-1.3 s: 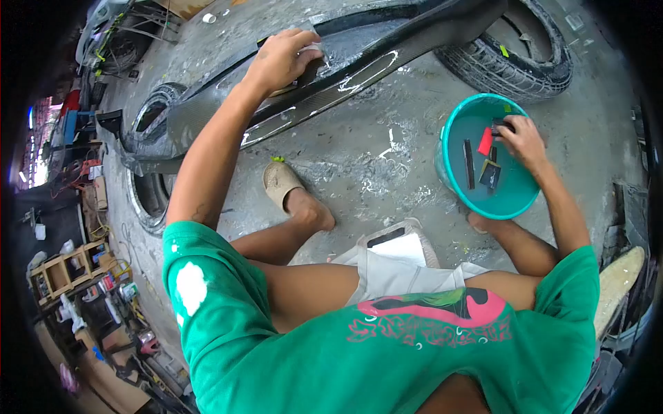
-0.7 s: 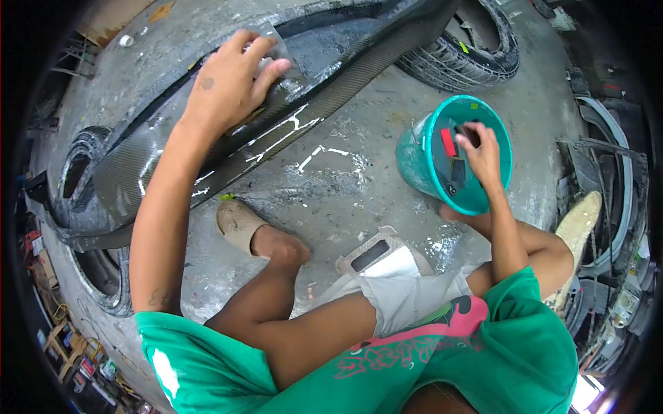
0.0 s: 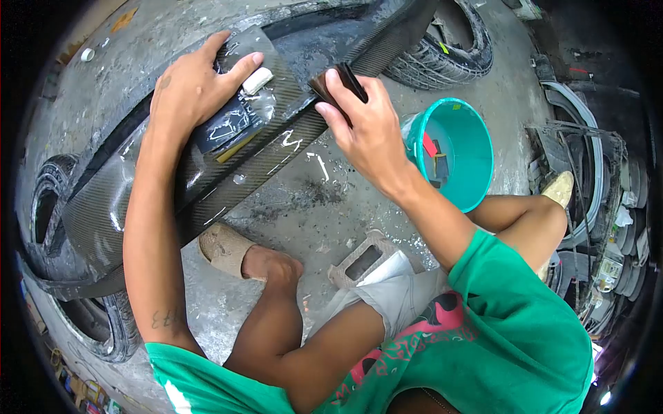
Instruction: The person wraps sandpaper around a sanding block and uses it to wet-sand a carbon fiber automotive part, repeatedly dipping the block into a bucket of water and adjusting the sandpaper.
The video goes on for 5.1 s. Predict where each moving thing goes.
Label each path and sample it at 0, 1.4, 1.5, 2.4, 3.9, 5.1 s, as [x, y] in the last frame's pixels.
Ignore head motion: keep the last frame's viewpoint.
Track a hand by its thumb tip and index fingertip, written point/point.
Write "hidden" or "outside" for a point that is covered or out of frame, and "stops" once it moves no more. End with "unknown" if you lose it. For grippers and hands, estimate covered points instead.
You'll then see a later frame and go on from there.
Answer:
brown wooden sanding block: [329, 93] [387, 123] [415, 157] [413, 216] [398, 197] [397, 177]
black sandpaper piece: [349, 82] [364, 75] [395, 106] [369, 187] [398, 168] [405, 133]
left hand: [259, 57]/[221, 33] [231, 28]/[203, 10] [234, 26]/[206, 3] [354, 178]/[348, 163] [397, 163]/[392, 149] [379, 159]/[377, 145]
right hand: [319, 106]/[326, 69] [381, 56]/[354, 48] [429, 88]/[378, 78] [415, 191]/[371, 155] [410, 203]/[415, 119] [391, 191]/[395, 134]

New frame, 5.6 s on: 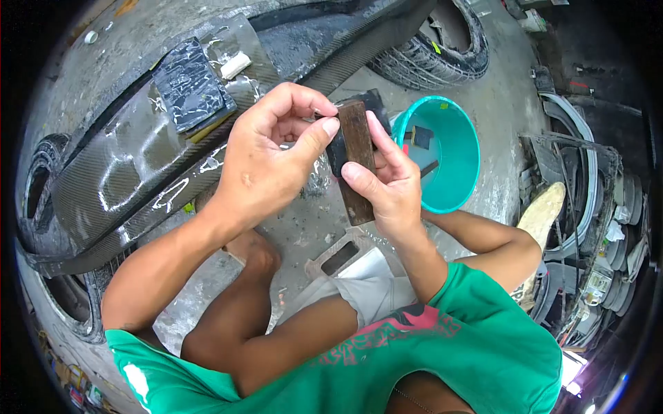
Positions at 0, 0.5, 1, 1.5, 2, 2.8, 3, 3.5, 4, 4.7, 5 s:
brown wooden sanding block: [356, 157] [310, 78] [311, 59] [335, 49] [324, 75] [314, 74] [314, 78] [302, 52] [313, 86] stops
black sandpaper piece: [365, 116] [334, 57] [334, 38] [356, 24] [342, 52] [329, 48] [330, 54] [321, 33] [330, 60] stops
left hand: [334, 124]/[329, 107] [165, 60]/[136, 46] [187, 78]/[156, 58] [184, 77]/[159, 57] [185, 76]/[155, 64] [186, 77]/[153, 66] stops
right hand: [338, 172]/[353, 112] [311, 98]/[310, 56] [315, 75]/[306, 34] [329, 67]/[333, 21] [314, 85]/[318, 44] [313, 81]/[303, 45] [309, 87]/[304, 52] [300, 63]/[293, 28] [306, 91]/[298, 51] [306, 90]/[298, 51] [312, 97]/[304, 57]

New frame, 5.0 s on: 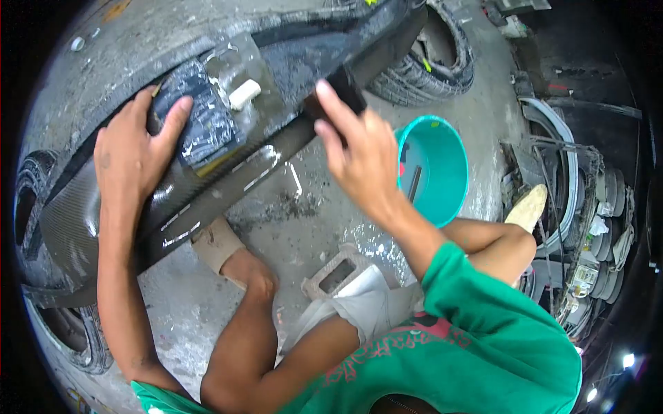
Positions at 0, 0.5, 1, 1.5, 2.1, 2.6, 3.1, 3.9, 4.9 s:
brown wooden sanding block: [324, 114] [315, 80] [364, 56] [330, 83] [323, 112] [413, 154] [413, 183] [410, 179] [322, 120]
black sandpaper piece: [347, 90] [338, 53] [391, 42] [351, 66] [346, 89] [433, 143] [424, 171] [418, 158] [345, 98]
small white soap bar: [245, 94] [245, 94] [245, 94] [245, 94] [245, 94] [245, 94] [312, 99] [239, 83] [239, 83]
left hand: [185, 100]/[149, 89] [185, 98]/[151, 91] [181, 97]/[146, 89] [185, 95]/[154, 92] [185, 98]/[146, 92] [216, 105]/[209, 58] [305, 105]/[305, 91] [237, 94]/[216, 68] [209, 87]/[176, 68]
right hand: [320, 126]/[318, 85] [315, 90]/[314, 50] [347, 64]/[361, 28] [325, 97]/[330, 53] [313, 121]/[317, 77] [403, 157]/[421, 127] [407, 188]/[414, 163] [399, 178]/[399, 157] [314, 129]/[313, 78]

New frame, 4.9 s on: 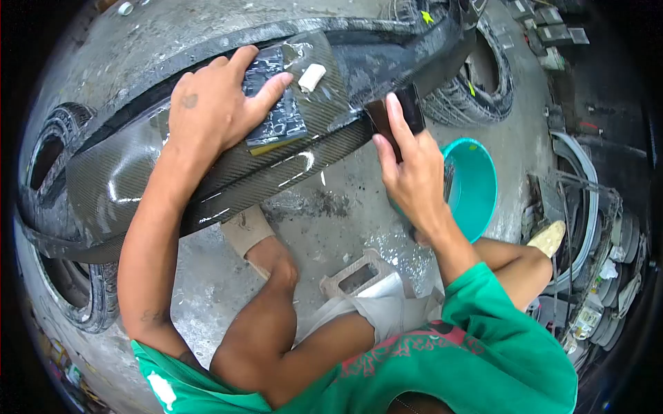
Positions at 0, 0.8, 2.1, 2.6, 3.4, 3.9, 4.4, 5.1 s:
brown wooden sanding block: [384, 126] [384, 90] [390, 108] [391, 103] [369, 120] [414, 174] [427, 219] [370, 221]
black sandpaper piece: [408, 111] [408, 74] [416, 94] [416, 91] [394, 106] [405, 141] [431, 177] [381, 185]
left hand: [284, 74]/[248, 48] [284, 74]/[248, 51] [282, 72]/[248, 49] [280, 73]/[246, 47] [279, 74]/[247, 48] [293, 74]/[260, 30] [424, 198]/[407, 184] [364, 208]/[341, 197]
right hand: [374, 134]/[384, 87] [378, 99]/[391, 58] [382, 120]/[398, 81] [380, 110]/[402, 72] [361, 129]/[374, 86] [410, 154]/[426, 108] [448, 237]/[456, 175] [445, 305]/[457, 244]

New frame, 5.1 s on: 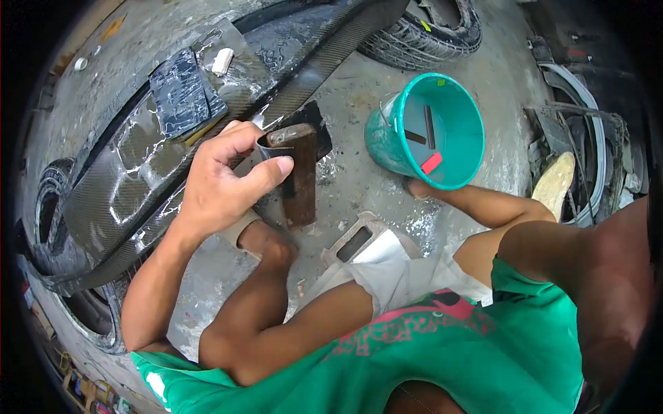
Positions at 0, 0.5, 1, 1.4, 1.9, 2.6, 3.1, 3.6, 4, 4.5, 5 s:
brown wooden sanding block: [298, 174] [299, 184] [299, 181] [298, 178] [310, 163] [356, 181] [353, 172] [360, 175] [341, 174] [362, 182] [431, 110]
black sandpaper piece: [300, 135] [291, 169] [291, 159] [292, 151] [293, 126] [334, 159] [329, 150] [343, 153] [322, 152] [349, 153] [427, 89]
left hand: [284, 162]/[265, 158] [295, 184]/[270, 166] [297, 188]/[282, 184] [287, 177]/[272, 167] [294, 135]/[282, 160] [320, 161]/[304, 134] [308, 142]/[303, 128] [312, 135]/[296, 108] [314, 163]/[303, 145] [343, 151]/[336, 127] [297, 97]/[285, 59]

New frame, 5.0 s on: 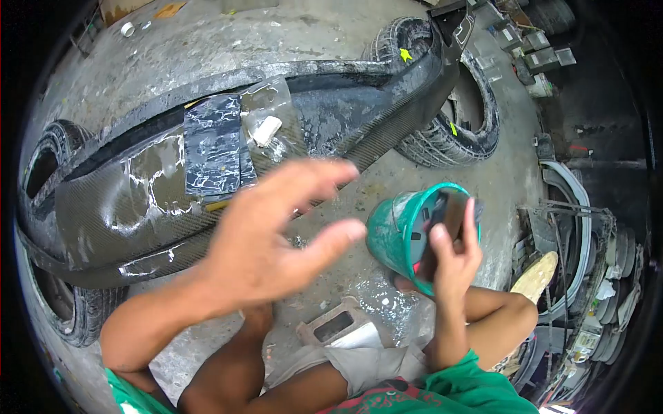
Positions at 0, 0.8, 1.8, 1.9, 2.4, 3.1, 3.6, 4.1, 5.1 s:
brown wooden sanding block: [445, 233] [400, 185] [338, 172] [359, 130] [332, 176] [336, 175] [341, 134] [331, 176] [340, 168]
black sandpaper piece: [448, 212] [410, 159] [361, 158] [381, 118] [356, 163] [362, 161] [365, 118] [355, 161] [365, 153]
left hand: [348, 224]/[347, 176] [190, 140]/[179, 108] [194, 140]/[180, 110] [194, 143]/[180, 113] [190, 141]/[181, 111] [194, 141]/[180, 112] [192, 145]/[180, 113] [190, 138]/[177, 109] [190, 143]/[180, 112]
right hand: [433, 226]/[458, 198] [385, 183]/[404, 141] [335, 183]/[338, 134] [350, 144]/[358, 99] [328, 183]/[327, 128] [333, 179]/[334, 128] [341, 148]/[340, 99] [333, 183]/[326, 130] [334, 179]/[339, 127]

